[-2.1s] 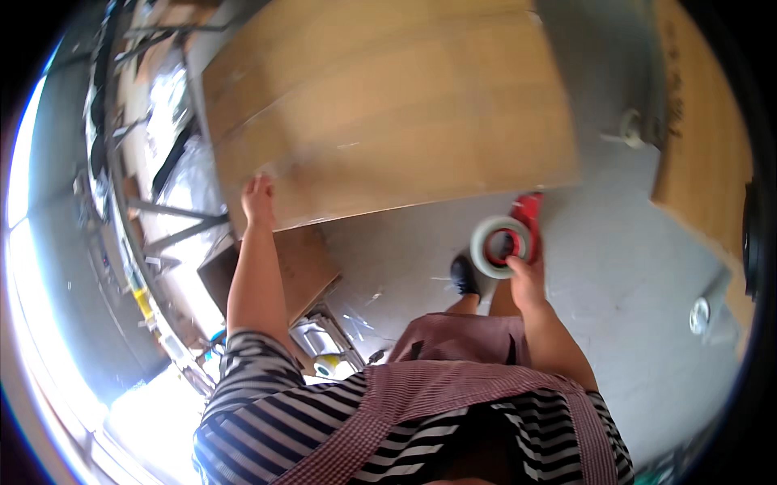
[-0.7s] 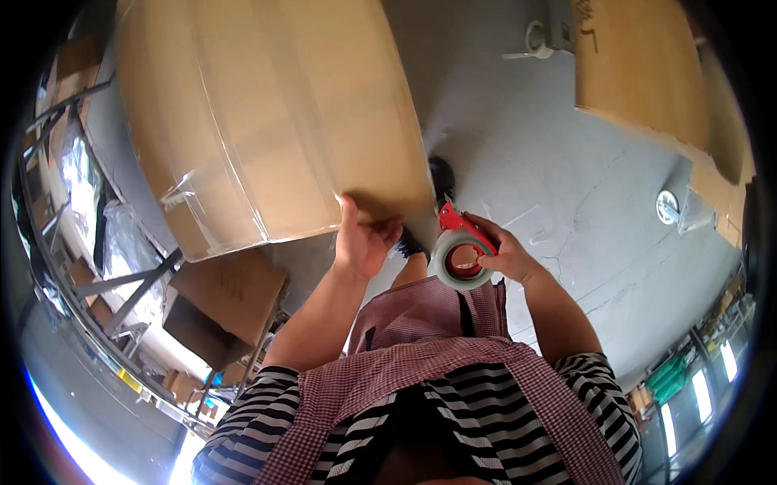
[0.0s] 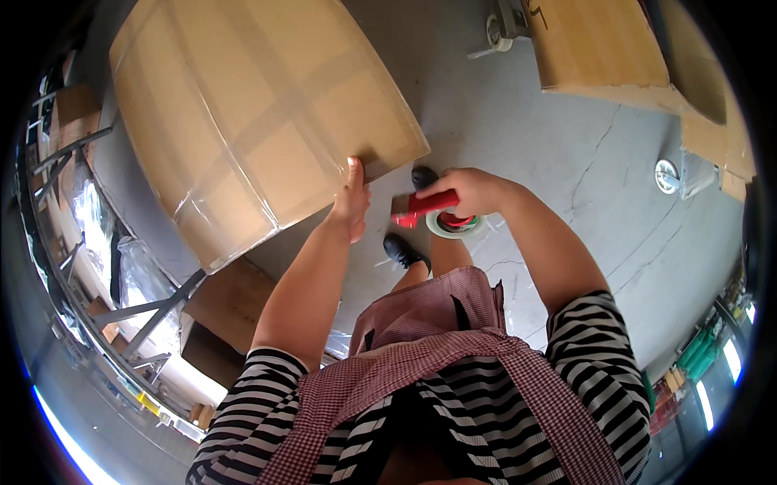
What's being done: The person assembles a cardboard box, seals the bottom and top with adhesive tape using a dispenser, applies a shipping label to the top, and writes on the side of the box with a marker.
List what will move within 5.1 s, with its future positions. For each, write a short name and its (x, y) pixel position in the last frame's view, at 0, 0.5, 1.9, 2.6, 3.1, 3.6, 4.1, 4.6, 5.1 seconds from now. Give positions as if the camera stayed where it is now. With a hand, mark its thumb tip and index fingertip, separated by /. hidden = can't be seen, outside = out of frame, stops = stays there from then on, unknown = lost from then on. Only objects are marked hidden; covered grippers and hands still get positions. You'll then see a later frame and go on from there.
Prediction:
large taped cardboard box: (261, 127) (259, 126) (207, 107) (207, 107) (207, 107) (189, 70) (45, 136) hidden hidden
red tape dispenser with clear tape: (444, 215) (467, 247) outside (259, 454) (260, 466) stops
left hand: (350, 158)/(366, 187) (447, 183)/(433, 151) (249, 483)/(242, 472) (270, 457)/(274, 458) (205, 351)/(206, 339) (222, 231)/(220, 237) (195, 288)/(198, 287) (283, 348)/(343, 322) (68, 380)/(63, 375)
right hand: (457, 212)/(425, 195) (484, 249)/(455, 225) (272, 332)/(249, 285) (309, 303)/(302, 262) (451, 197)/(469, 167) (416, 110)/(436, 97) unknown

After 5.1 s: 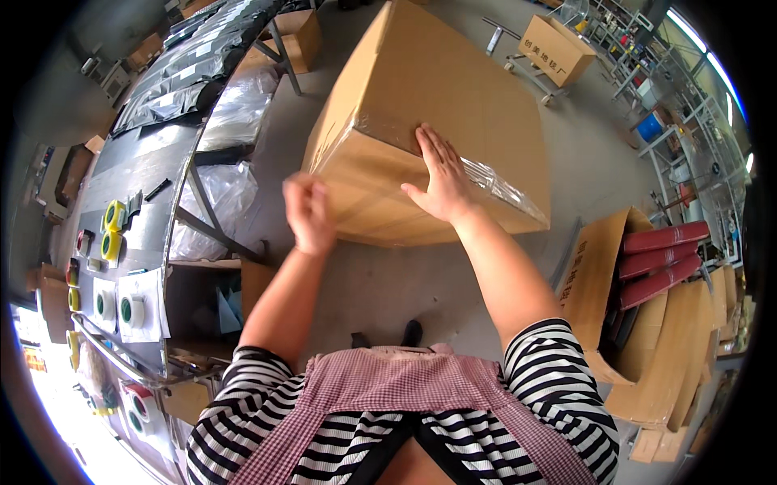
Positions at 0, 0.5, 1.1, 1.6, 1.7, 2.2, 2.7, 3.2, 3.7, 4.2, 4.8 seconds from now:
large taped cardboard box: (425, 136) (326, 150) (266, 184) (297, 147) (307, 143) (323, 127) (285, 108) (231, 123) (102, 190) stops
left hand: (328, 190)/(324, 182) (206, 235)/(208, 222) (191, 259)/(199, 254) (194, 183)/(205, 183) (204, 179)/(211, 182) (226, 175)/(222, 183) (242, 291)/(239, 287) (169, 279)/(171, 266) (155, 284)/(153, 273) (161, 307)/(157, 302) (135, 328)/(124, 319)
right hand: (403, 183)/(422, 128) (294, 258)/(286, 201) (409, 161)/(413, 159) (452, 112)/(449, 112) (452, 116)/(450, 115) (463, 126)/(469, 129) (314, 127)/(317, 97) (255, 162)/(262, 135) (159, 197)/(152, 188) (130, 274)/(128, 280) (132, 272)/(131, 275)

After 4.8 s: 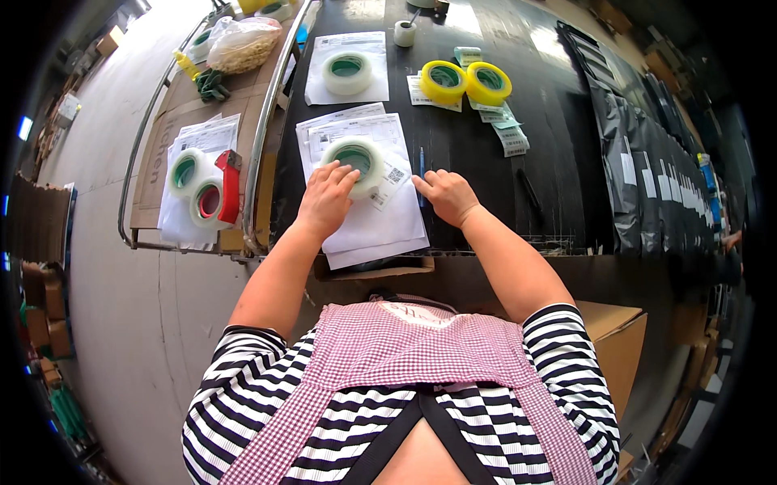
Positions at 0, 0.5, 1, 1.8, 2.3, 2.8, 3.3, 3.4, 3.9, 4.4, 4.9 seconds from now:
white shipping label: (387, 182) (387, 182) (385, 186) (458, 202) (466, 210) (453, 205) (449, 208) (448, 209) stops
black marker: (529, 194) (527, 186) (412, 177) (506, 210) (516, 219) (515, 215) (519, 217) (519, 218) (518, 219) stops
left hand: (346, 201)/(355, 176) (342, 204)/(350, 184) (352, 217)/(351, 193) (404, 223)/(412, 220) (417, 227)/(420, 229) (408, 226)/(408, 229) (405, 229)/(408, 231) (404, 229)/(408, 230) (401, 232)/(405, 233) stops
right hand: (431, 190)/(425, 185) (532, 201)/(538, 198) (395, 196)/(398, 199) (477, 224)/(475, 221) (487, 234)/(484, 229) (483, 230)/(479, 230) (489, 231)/(485, 235) (489, 230)/(485, 235) (487, 232)/(483, 237) stops

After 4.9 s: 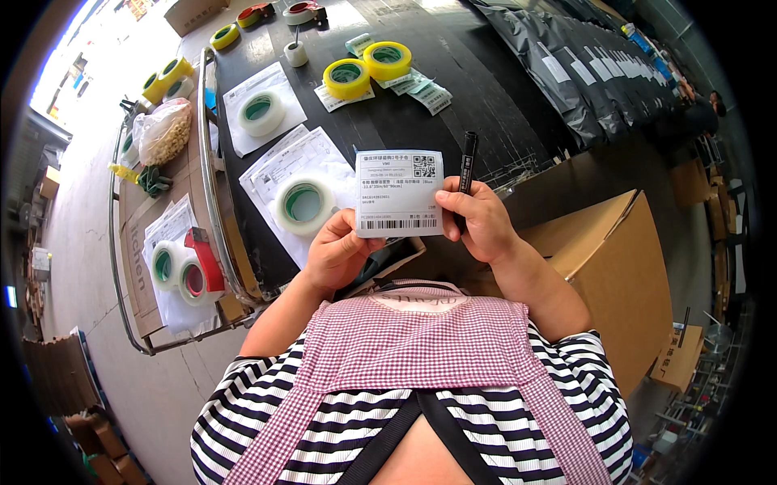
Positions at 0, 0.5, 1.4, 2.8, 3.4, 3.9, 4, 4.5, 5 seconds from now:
white shipping label: (399, 194) (379, 213) (421, 204) (611, 252) (670, 336) (659, 324) (659, 330) (655, 340) (652, 341)
black marker: (467, 169) (466, 169) (479, 187) (543, 302) (651, 333) (644, 316) (644, 323) (633, 337) (628, 338)
left hand: (358, 232)/(360, 231) (361, 234)/(363, 233) (386, 220)/(383, 221) (540, 231)/(547, 226) (633, 318)/(635, 313) (632, 307)/(634, 280) (631, 312)/(634, 286) (623, 326)/(628, 298) (620, 328)/(631, 297)
right hand: (440, 194)/(437, 203) (434, 194)/(438, 195) (452, 201)/(449, 204) (543, 288)/(557, 273) (640, 330)/(636, 332) (634, 321)/(638, 322) (634, 326)/(637, 327) (626, 341)/(628, 345) (621, 341)/(626, 346)

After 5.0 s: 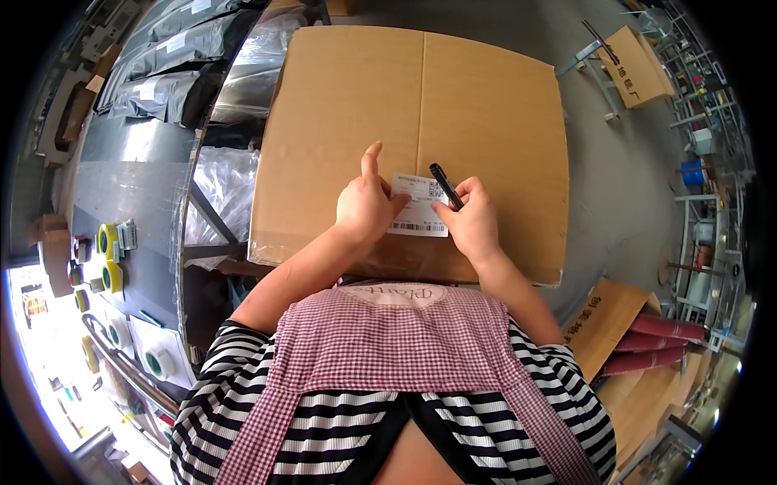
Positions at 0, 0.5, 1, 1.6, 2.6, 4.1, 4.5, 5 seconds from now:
black marker: (447, 188) (432, 193) (471, 194) (518, 183) (520, 176) (367, 259) (291, 277) (300, 272)
left hand: (403, 201)/(374, 150) (408, 201)/(377, 143) (397, 193)/(385, 147) (437, 247)/(439, 190) (454, 260)/(471, 217) (260, 232)/(249, 207) stops
right hand: (437, 206)/(457, 200) (430, 204)/(452, 196) (470, 210)/(488, 205) (497, 189)/(494, 195) (503, 182)/(498, 187) (357, 261)/(362, 248) (280, 271)/(289, 270) (291, 266)/(300, 268)

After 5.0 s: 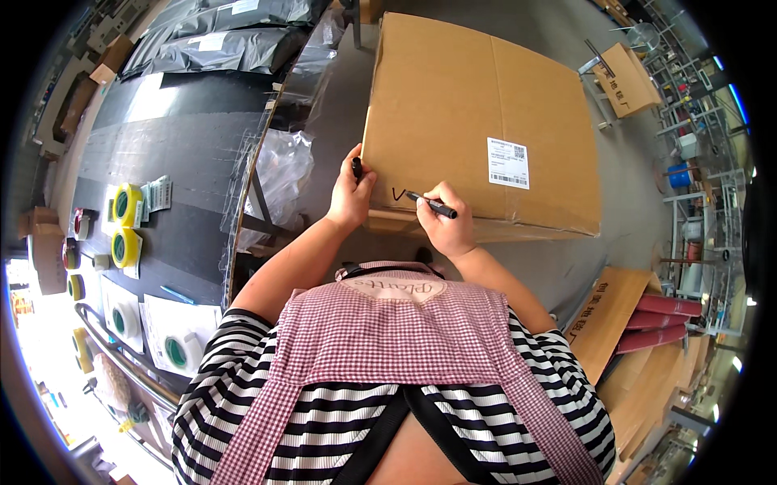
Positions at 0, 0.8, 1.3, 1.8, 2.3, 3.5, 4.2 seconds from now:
black marker: (432, 205) (461, 205) (457, 201) (448, 205) (466, 203) (456, 202) (458, 205)
right hand: (422, 199)/(432, 201) (451, 200)/(458, 203) (445, 199)/(449, 190) (436, 202)/(442, 200) (453, 199)/(460, 199) (446, 198)/(452, 196) (446, 202)/(452, 200)

